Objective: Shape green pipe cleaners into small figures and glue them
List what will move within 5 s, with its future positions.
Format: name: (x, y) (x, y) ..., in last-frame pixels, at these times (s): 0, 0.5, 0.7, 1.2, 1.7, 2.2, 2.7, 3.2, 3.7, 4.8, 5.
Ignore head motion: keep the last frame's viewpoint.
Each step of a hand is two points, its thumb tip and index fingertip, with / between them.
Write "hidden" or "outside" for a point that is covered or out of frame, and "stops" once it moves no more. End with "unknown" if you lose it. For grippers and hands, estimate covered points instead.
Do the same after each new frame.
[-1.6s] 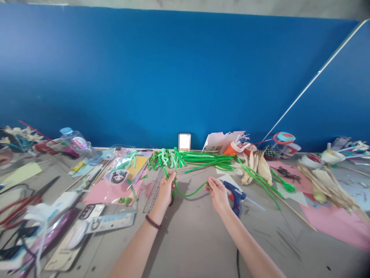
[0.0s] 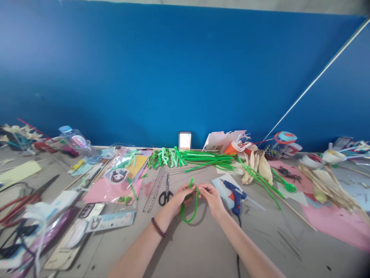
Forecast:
green pipe cleaner: (190, 220) (189, 221) (189, 221) (189, 220) (189, 220) (189, 221) (190, 202) (196, 193) (200, 188) (205, 184) (206, 184)
left hand: (197, 187)/(197, 192) (198, 191)/(196, 196) (196, 189)/(195, 195) (195, 188)/(194, 194) (196, 189)/(195, 194) (197, 190)/(197, 195) (198, 191)/(200, 196) (199, 190)/(198, 200) (197, 190)/(197, 195) (197, 191)/(198, 192) (198, 191)/(198, 192)
right hand: (199, 188)/(198, 189) (197, 189)/(196, 189) (197, 189)/(197, 186) (197, 190)/(195, 187) (197, 189)/(195, 188) (198, 188)/(198, 190) (203, 184)/(203, 186) (207, 181)/(207, 184) (211, 179)/(211, 181) (220, 175)/(219, 176) (221, 174)/(220, 176)

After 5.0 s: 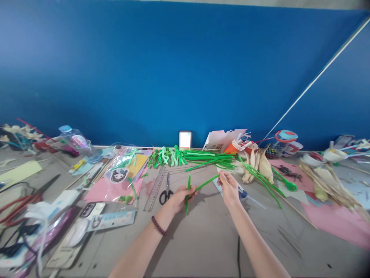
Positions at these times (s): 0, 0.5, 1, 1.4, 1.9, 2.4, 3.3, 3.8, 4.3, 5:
green pipe cleaner: (206, 183) (207, 182) (206, 182) (206, 178) (208, 180) (206, 179) (194, 175) (197, 173) (195, 174) (194, 179)
left hand: (198, 190)/(198, 191) (198, 190)/(198, 190) (197, 188)/(198, 188) (193, 183)/(192, 183) (198, 189)/(196, 188) (200, 191)/(198, 190) (197, 186)/(193, 186) (192, 180)/(194, 183) unknown
right hand: (221, 173)/(220, 174) (222, 173)/(221, 174) (223, 173)/(221, 174) (223, 172)/(223, 172) (206, 181)/(207, 178) (204, 182)/(204, 181) (195, 194)/(196, 194) (202, 185)/(203, 184) (202, 185)/(204, 184) (203, 184)/(206, 183)

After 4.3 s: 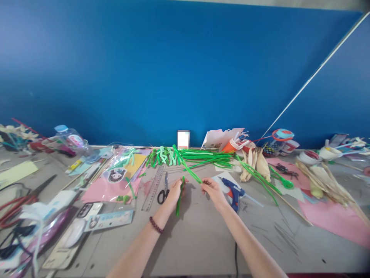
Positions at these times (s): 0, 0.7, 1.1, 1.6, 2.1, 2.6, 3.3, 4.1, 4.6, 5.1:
green pipe cleaner: (193, 173) (192, 178) (192, 182) (198, 180) (199, 179) (201, 181) (205, 183) (202, 182) (202, 181) (195, 179)
green pipe cleaner: (186, 194) (187, 192) (186, 192) (187, 191) (187, 193) (188, 193) (193, 190) (194, 186) (192, 184) (195, 185)
right hand: (200, 184)/(202, 182) (201, 183)/(204, 182) (202, 182)/(206, 185) (206, 179)/(208, 181) (208, 178)/(209, 178) (213, 175)/(213, 175) (217, 174)/(217, 174) (213, 175)/(214, 176) (215, 174)/(216, 174) (205, 180)/(204, 179)

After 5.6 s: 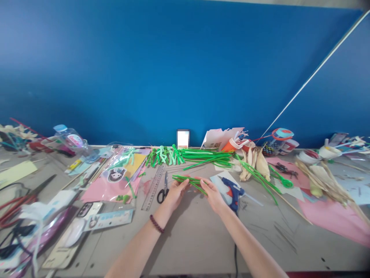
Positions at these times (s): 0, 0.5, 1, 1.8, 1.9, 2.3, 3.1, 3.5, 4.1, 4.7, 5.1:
green pipe cleaner: (188, 180) (186, 180) (183, 179) (161, 173) (160, 173) (173, 169) (179, 173) (175, 173) (183, 170) (186, 182) (186, 182)
green pipe cleaner: (197, 186) (198, 185) (195, 186) (188, 179) (188, 180) (192, 182) (202, 199) (200, 197) (201, 205) (203, 204) (204, 204)
left hand: (189, 180)/(188, 176) (187, 177)/(188, 178) (180, 173)/(183, 175) (154, 166)/(157, 170) (153, 166)/(157, 170) (176, 173)/(175, 170) (191, 182)/(189, 184) (188, 179)/(185, 181) (193, 182)/(191, 185) (193, 183)/(193, 181) (194, 184)/(193, 183)
right hand: (201, 182)/(195, 179) (194, 187)/(192, 182) (193, 190)/(193, 194) (200, 184)/(199, 187) (200, 184)/(198, 187) (198, 184)/(197, 186) (193, 188)/(192, 194) (193, 187)/(191, 192) (192, 189)/(191, 191) (197, 184)/(197, 186) (196, 186)/(196, 183)

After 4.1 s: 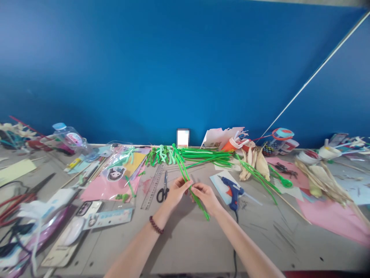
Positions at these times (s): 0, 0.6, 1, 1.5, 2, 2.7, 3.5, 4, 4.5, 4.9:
green pipe cleaner: (183, 169) (186, 181) (185, 181) (186, 179) (186, 179) (183, 178) (183, 181) (180, 180) stops
green pipe cleaner: (201, 205) (203, 204) (204, 203) (204, 203) (196, 206) (202, 206) (200, 187) stops
left hand: (193, 182)/(190, 184) (193, 183)/(193, 180) (194, 183)/(193, 182) (192, 182)/(190, 181) (196, 187)/(192, 181) (194, 191)/(193, 182) (193, 184)/(192, 182) (191, 181)/(189, 181) (191, 182)/(193, 179) (189, 184)/(190, 175)
right hand: (191, 188)/(191, 190) (197, 183)/(197, 185) (196, 185)/(195, 182) (194, 187)/(195, 184) (195, 190)/(197, 183) (199, 193)/(194, 184) (193, 188)/(196, 188) stops

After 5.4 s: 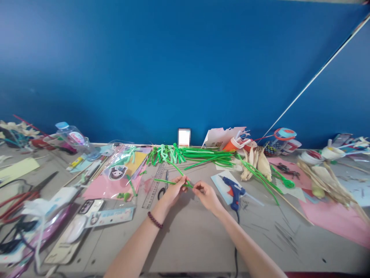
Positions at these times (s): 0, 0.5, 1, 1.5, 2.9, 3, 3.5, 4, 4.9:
green pipe cleaner: (176, 178) (175, 179) (176, 179) (178, 175) (175, 174) (176, 175) (169, 175) (167, 175) (177, 171)
green pipe cleaner: (194, 187) (193, 187) (194, 189) (203, 188) (201, 185) (201, 185) (192, 175) (192, 176) (197, 172)
right hand: (194, 190)/(194, 191) (192, 190)/(192, 188) (192, 187)/(189, 193) (196, 186)/(194, 188) (198, 184)/(194, 183) (198, 182)/(194, 183) (191, 175)/(188, 176) (189, 175)/(187, 176) (195, 171)/(192, 173)

